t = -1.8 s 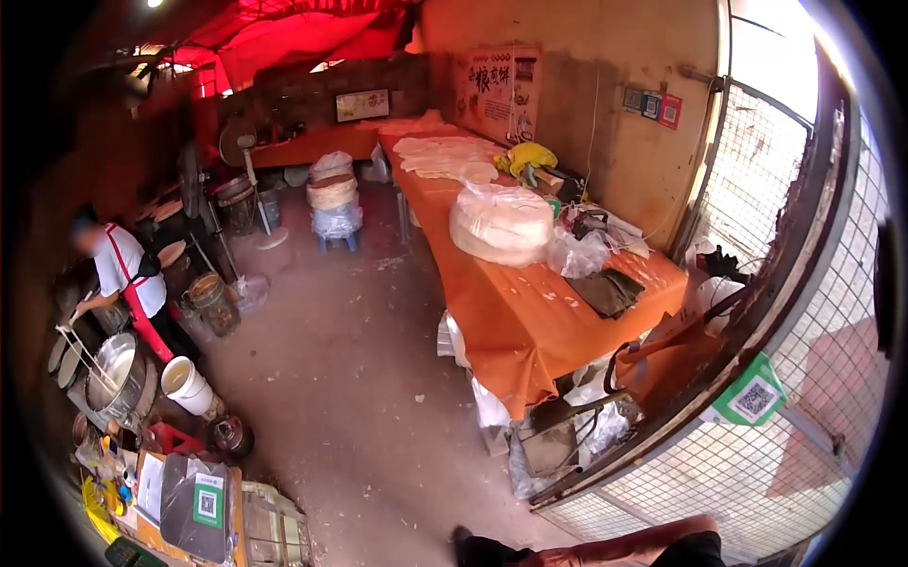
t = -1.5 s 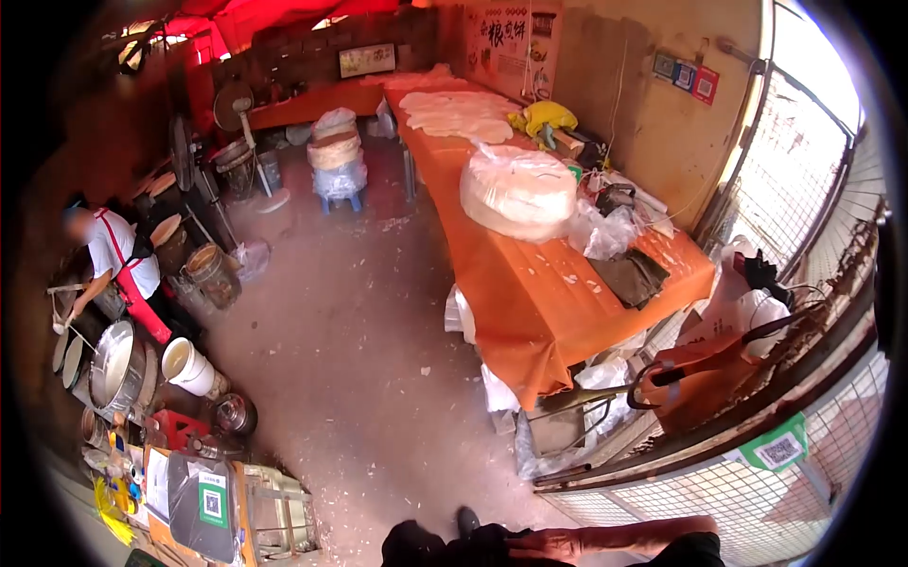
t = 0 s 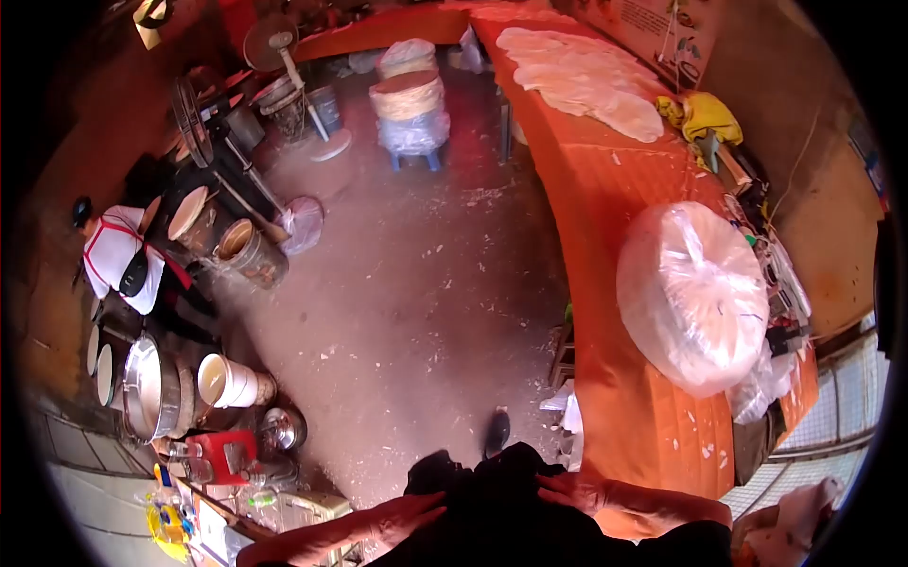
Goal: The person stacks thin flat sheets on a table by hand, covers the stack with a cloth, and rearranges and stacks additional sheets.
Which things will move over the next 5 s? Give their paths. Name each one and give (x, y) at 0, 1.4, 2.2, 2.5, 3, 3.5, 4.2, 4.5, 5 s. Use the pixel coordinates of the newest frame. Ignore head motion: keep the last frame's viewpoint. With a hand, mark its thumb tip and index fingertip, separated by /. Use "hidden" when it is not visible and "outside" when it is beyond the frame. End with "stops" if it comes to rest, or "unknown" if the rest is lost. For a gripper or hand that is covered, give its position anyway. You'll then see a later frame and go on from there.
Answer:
thin round pancake sheet: hidden (556, 88) (556, 88) (556, 88) (556, 88) (556, 88) (556, 88) (553, 86) (562, 70)
left hand: (417, 530)/(444, 505) (386, 292)/(426, 250) (422, 153)/(433, 142) (422, 124)/(419, 128) (404, 104)/(407, 116) (400, 99)/(402, 101) (500, 73)/(503, 76) (517, 73)/(517, 77) (527, 63)/(531, 67)
right hand: (559, 510)/(535, 489) (525, 279)/(506, 257) (536, 126)/(540, 104) (538, 121)/(553, 105) (542, 126)/(553, 107) (546, 134)/(562, 116) (536, 116)/(556, 101) (575, 86)/(583, 90) (581, 71)/(582, 73)

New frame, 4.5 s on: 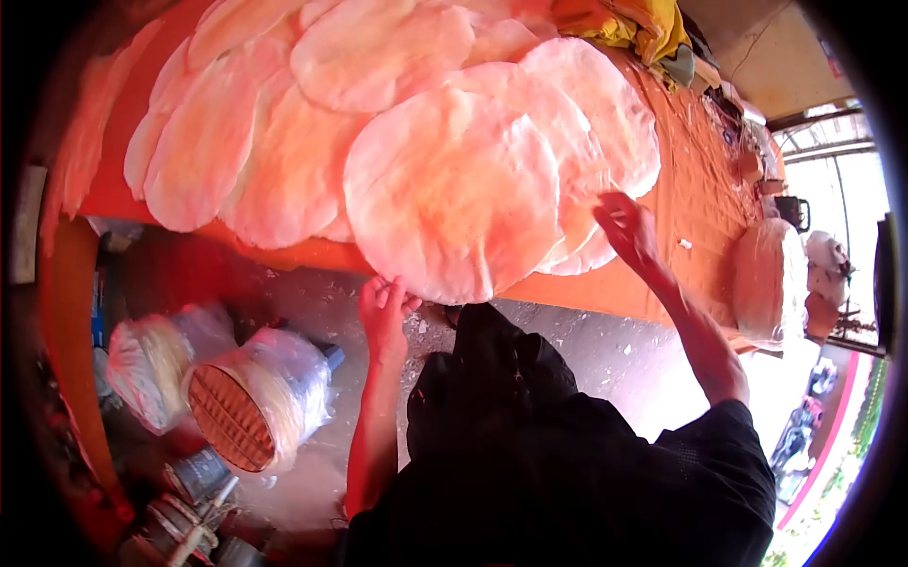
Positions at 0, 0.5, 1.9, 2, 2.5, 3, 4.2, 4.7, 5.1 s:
thin round pancake sheet: (451, 196) (470, 166) (601, 82) (571, 80) (526, 82) (526, 82) hidden hidden hidden
thin round pancake sheet: (567, 142) (567, 142) (567, 142) (567, 142) (647, 222) (582, 82) (487, 176) stops
thin round pancake sheet: hidden hidden hidden hidden hidden hidden (668, 87) (491, 58) (560, 93)
left hand: (398, 282)/(389, 276) (408, 255)/(407, 241) (369, 286)/(370, 272) (360, 290)/(361, 277) (344, 297)/(345, 285) (355, 286)/(357, 274) (358, 184)/(357, 166) (283, 230)/(279, 189) (258, 235)/(257, 196)
right hand: (595, 213)/(599, 198) (550, 146)/(555, 150) (719, 86)/(715, 87) (698, 137)/(694, 142) (719, 194)/(717, 200) (734, 56)/(741, 65) (699, 22)/(698, 15) (451, 76)/(472, 37) (568, 122)/(591, 104)

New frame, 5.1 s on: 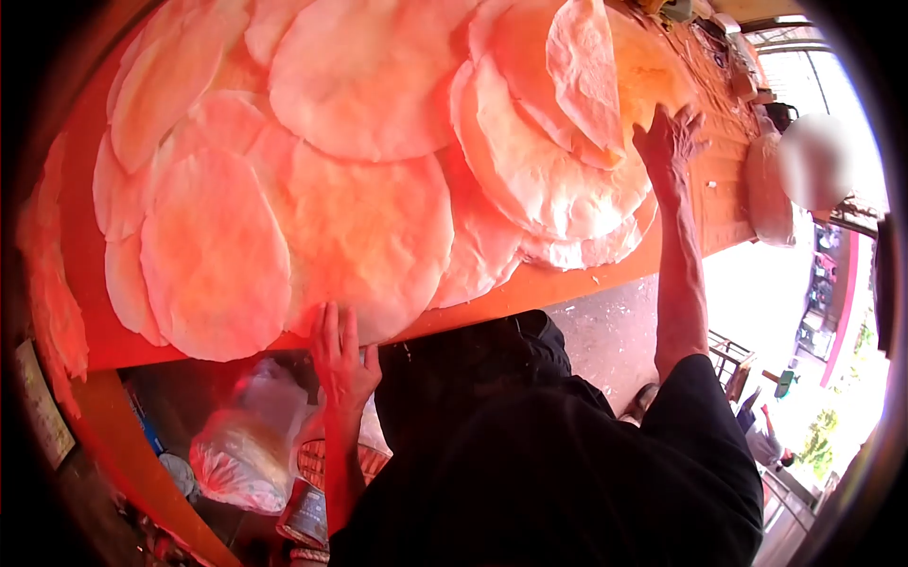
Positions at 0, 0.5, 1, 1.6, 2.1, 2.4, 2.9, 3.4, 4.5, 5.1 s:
thin round pancake sheet: (613, 85) (583, 81) hidden hidden hidden hidden hidden hidden hidden hidden
thin round pancake sheet: (369, 78) (379, 62) (662, 87) hidden hidden hidden hidden hidden hidden hidden
thin round pancake sheet: (362, 241) (317, 227) (206, 218) (582, 113) (584, 130) (584, 130) (584, 130) (584, 130) hidden hidden
thin round pancake sheet: (480, 241) (480, 241) (480, 241) (480, 241) (480, 241) (423, 206) (350, 235) (263, 281) (694, 189) (694, 189)
thin round pancake sheet: hidden hidden hidden hidden hidden hidden (523, 54) (523, 54) (450, 41) outside
left hand: (366, 340)/(348, 308) (294, 346)/(291, 331) (128, 367)/(104, 353) (617, 180)/(643, 158) (308, 216)/(284, 179) (310, 185)/(304, 160) (157, 243)/(166, 220) (98, 274)/(112, 248) (419, 78)/(405, 82) outside
right hand: (631, 120)/(649, 99) (428, 135)/(425, 116) outside (610, 222)/(622, 194) (532, 275)/(527, 267) (512, 258)/(500, 270) (486, 255)/(472, 247) (436, 185)/(451, 188) (658, 222)/(656, 227) (657, 227)/(653, 232)

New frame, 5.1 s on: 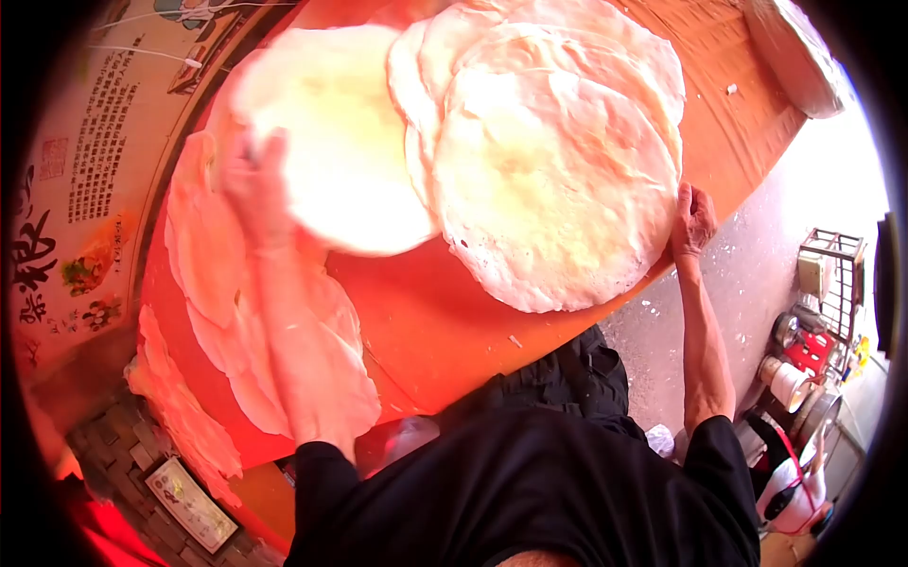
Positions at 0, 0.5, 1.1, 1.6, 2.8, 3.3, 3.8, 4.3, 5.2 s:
thin round pancake sheet: (333, 139) (393, 130) (499, 237) (499, 237) (499, 237) (499, 237) (499, 237) (499, 237) hidden
thin round pancake sheet: hidden hidden (372, 79) (375, 70) (490, 147) stops
thin round pancake sheet: hidden hidden (341, 19) (341, 19) (341, 19) (371, 5) outside (629, 126) (629, 126)
thin round pancake sheet: (335, 337) (335, 337) (335, 337) (335, 337) (335, 337) (335, 337) (335, 337) (335, 337) (284, 404)
left hand: (286, 126)/(277, 115) (284, 52)/(296, 32) (352, 102)/(346, 112) (357, 85)/(343, 90) (310, 95)/(314, 104) (293, 55)/(274, 46) unknown
right hand: (685, 185)/(686, 191) (682, 186)/(685, 191) (682, 185)/(684, 190) (680, 184)/(684, 189) (678, 184)/(682, 189) (678, 183)/(684, 190) (681, 187)/(686, 196) (685, 204)/(695, 194) (340, 356)/(358, 341)

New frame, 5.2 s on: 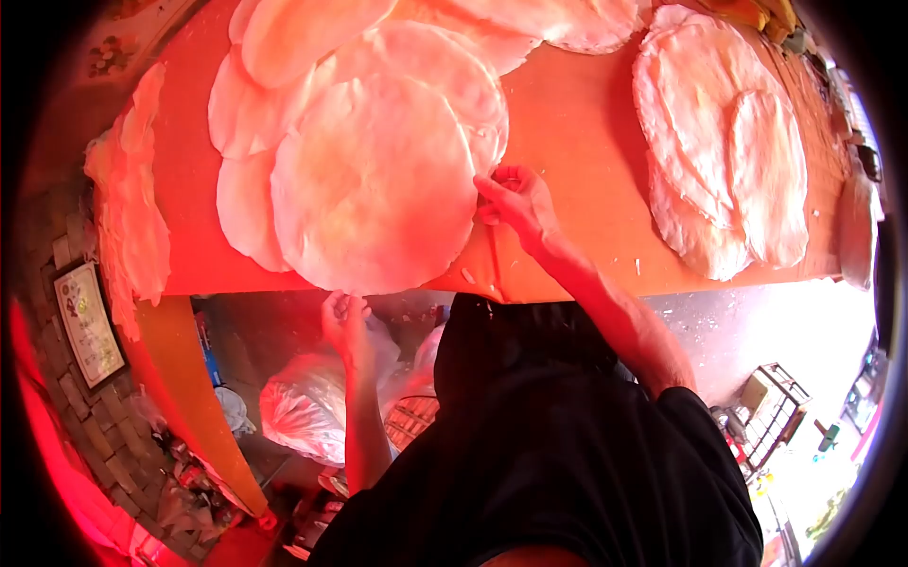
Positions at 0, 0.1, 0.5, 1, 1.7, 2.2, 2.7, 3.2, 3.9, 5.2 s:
thin round pancake sheet: (372, 184) (366, 188) (379, 192) (749, 85) (735, 136) hidden hidden hidden hidden hidden
thin round pancake sheet: (447, 68) (447, 68) (447, 68) (447, 68) (392, 139) (713, 130) (707, 84) (707, 84) (707, 84) hidden
thin round pancake sheet: outside outside outside outside outside outside outside (621, 19) (742, 94) hidden
thin round pancake sheet: hidden hidden hidden hidden hidden hidden hidden outside outside (712, 90)
left hand: (351, 292)/(346, 289) (346, 290)/(347, 287) (341, 293)/(344, 274) (387, 252)/(383, 246) (359, 243)/(365, 245) (419, 194)/(404, 179) (432, 176)/(413, 160) (431, 177)/(415, 159) (433, 172)/(416, 156) (424, 171)/(408, 159)
right hand: (478, 172)/(491, 173) (466, 178)/(488, 173) (441, 211)/(449, 204) (784, 151)/(819, 163) (472, 106)/(483, 111) (777, 180)/(800, 185) (522, 33)/(537, 10) outside outside (581, 68)/(587, 66)

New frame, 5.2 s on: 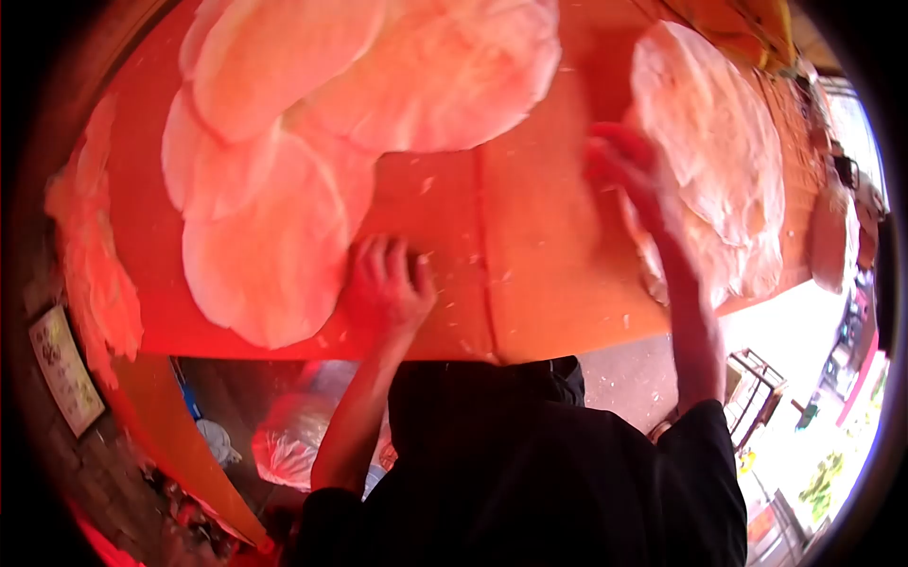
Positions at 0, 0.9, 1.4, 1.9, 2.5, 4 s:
thin round pancake sheet: (267, 248) (260, 261) (291, 280) (371, 237) (395, 236) (745, 226)
left hand: (420, 255)/(401, 241) (230, 333)/(225, 329) (241, 337)/(250, 316) (329, 319)/(331, 294) (324, 299)/(337, 294) (377, 291)/(384, 262)
right hand: (598, 147)/(601, 137) (311, 215)/(327, 190) (312, 283)/(306, 270) (352, 358)/(349, 302) (433, 285)/(424, 279) (854, 250)/(856, 245)

